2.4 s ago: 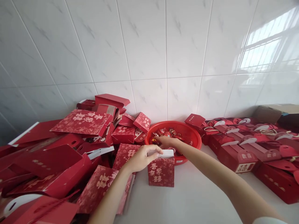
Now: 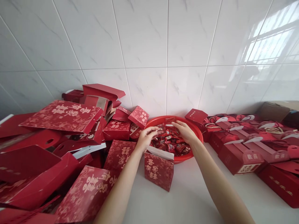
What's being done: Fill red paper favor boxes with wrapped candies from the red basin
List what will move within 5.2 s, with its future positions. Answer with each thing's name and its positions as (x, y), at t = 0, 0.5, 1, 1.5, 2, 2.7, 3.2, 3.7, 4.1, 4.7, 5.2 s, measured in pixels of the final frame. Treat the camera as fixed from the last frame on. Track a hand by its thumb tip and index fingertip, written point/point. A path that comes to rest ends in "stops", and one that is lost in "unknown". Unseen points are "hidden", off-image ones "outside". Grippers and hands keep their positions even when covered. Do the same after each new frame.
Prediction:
left hand: (160, 131)/(158, 129) (159, 130)/(157, 128) (155, 128)/(153, 126) (155, 129)/(154, 126) (156, 128)/(154, 126) (155, 128)/(154, 126) (160, 127)/(159, 126) (163, 130)/(160, 129) (157, 125)/(155, 126) (158, 127)/(155, 127) (159, 127)/(156, 127)
right hand: (170, 123)/(169, 123) (170, 128)/(168, 123) (168, 130)/(172, 130) (174, 134)/(169, 132) (166, 144)/(155, 132) (164, 126)/(161, 126) (164, 135)/(158, 129) (162, 136)/(159, 126) (165, 126)/(167, 127) (176, 145)/(171, 143) (176, 126)/(178, 127)

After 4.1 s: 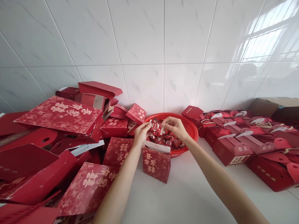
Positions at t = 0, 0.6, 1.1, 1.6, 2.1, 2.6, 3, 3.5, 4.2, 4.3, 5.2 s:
bunch of wrapped candies: (156, 128) (157, 129) (157, 130) (157, 130) (158, 129) (158, 130) (158, 129) (158, 130) (154, 127) (155, 127) (171, 131)
left hand: (154, 122)/(152, 123) (155, 124)/(153, 124) (155, 124)/(153, 124) (155, 123)/(154, 124) (156, 124)/(154, 124) (156, 124)/(154, 125) (156, 124)/(154, 124) (156, 124)/(154, 124) (152, 119)/(151, 118) (154, 120)/(152, 119) (149, 147)/(152, 147)
right hand: (162, 123)/(163, 124) (173, 142)/(168, 139) (172, 123)/(175, 124) (181, 137)/(180, 138) (174, 137)/(167, 139) unknown

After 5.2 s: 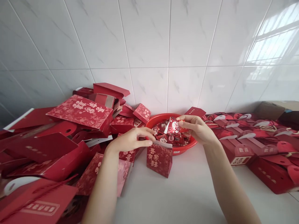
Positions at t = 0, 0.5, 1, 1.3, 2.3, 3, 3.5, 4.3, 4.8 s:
red floral favor box: (159, 159) (163, 163) (162, 164) (162, 164) (163, 161) (162, 162) (163, 163) outside outside
bunch of wrapped candies: (173, 128) (173, 139) (166, 143) hidden hidden hidden hidden hidden hidden
left hand: (154, 142)/(156, 142) (160, 151)/(163, 143) (158, 156)/(163, 143) (158, 156)/(164, 143) (162, 149)/(164, 143) (159, 147)/(160, 144) (158, 149)/(155, 147) (165, 146)/(163, 143) (165, 147)/(164, 143)
right hand: (177, 123)/(176, 122) (175, 133)/(174, 132) (170, 137)/(166, 138) (166, 139)/(161, 140) (167, 132)/(165, 129) (172, 147)/(176, 147) (170, 148)/(173, 148) outside unknown

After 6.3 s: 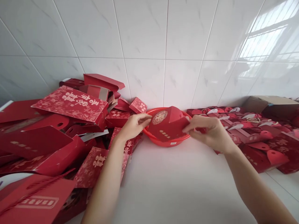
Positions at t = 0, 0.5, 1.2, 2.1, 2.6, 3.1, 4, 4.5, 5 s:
plain red favor box with rounded flaps: (168, 124) (165, 178) (158, 214) (158, 177) (158, 169) (159, 169) (160, 167) (160, 166) (161, 164)
left hand: (155, 120)/(155, 120) (173, 153)/(172, 143) (159, 166)/(165, 165) (168, 157)/(171, 149) (156, 148)/(165, 147) (157, 160)/(161, 142) (157, 148)/(158, 150) (157, 159)/(163, 149) (162, 150)/(165, 141)
right hand: (188, 129)/(184, 132) (179, 176)/(185, 196) (165, 198)/(157, 191) (170, 165)/(167, 173) (155, 194)/(163, 188) (166, 174)/(168, 163) (169, 174)/(171, 162) (183, 129)/(175, 129) (170, 120)/(173, 122)

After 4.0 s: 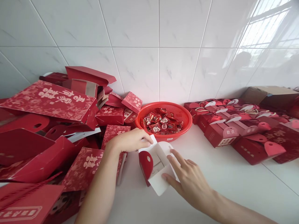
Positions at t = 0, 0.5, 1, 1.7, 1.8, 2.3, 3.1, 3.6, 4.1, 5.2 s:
left hand: (151, 146)/(153, 148) (151, 158)/(158, 147) (156, 149)/(160, 138) (161, 117)/(157, 112) (161, 117)/(157, 114) (160, 119)/(159, 119) (161, 120)/(161, 120) (161, 119)/(161, 119) (160, 119)/(160, 119) (157, 116)/(156, 116)
right hand: (164, 172)/(167, 160) (179, 125)/(171, 125) (166, 115)/(169, 118) (170, 111)/(165, 109) (174, 111)/(170, 111) (177, 125)/(171, 129) (173, 118)/(169, 115) (175, 114)/(173, 113) (174, 113)/(172, 114) (166, 109)/(164, 107)

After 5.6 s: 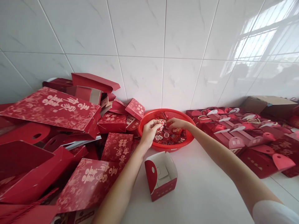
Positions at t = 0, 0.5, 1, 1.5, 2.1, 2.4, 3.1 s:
bunch of wrapped candies: (160, 124) (161, 124) (160, 125) (159, 124) (166, 125) (167, 131) (166, 162)
left hand: (162, 124)/(160, 124) (163, 125)/(161, 124) (163, 125)/(161, 124) (162, 124)/(159, 123) (164, 127)/(161, 119) (166, 135)/(165, 124) (153, 167)/(155, 161)
right hand: (169, 129)/(168, 129) (164, 131)/(162, 132) (170, 132)/(171, 132) (159, 138)/(159, 135) (169, 122)/(173, 122) (170, 129)/(174, 131) (161, 162)/(160, 163)

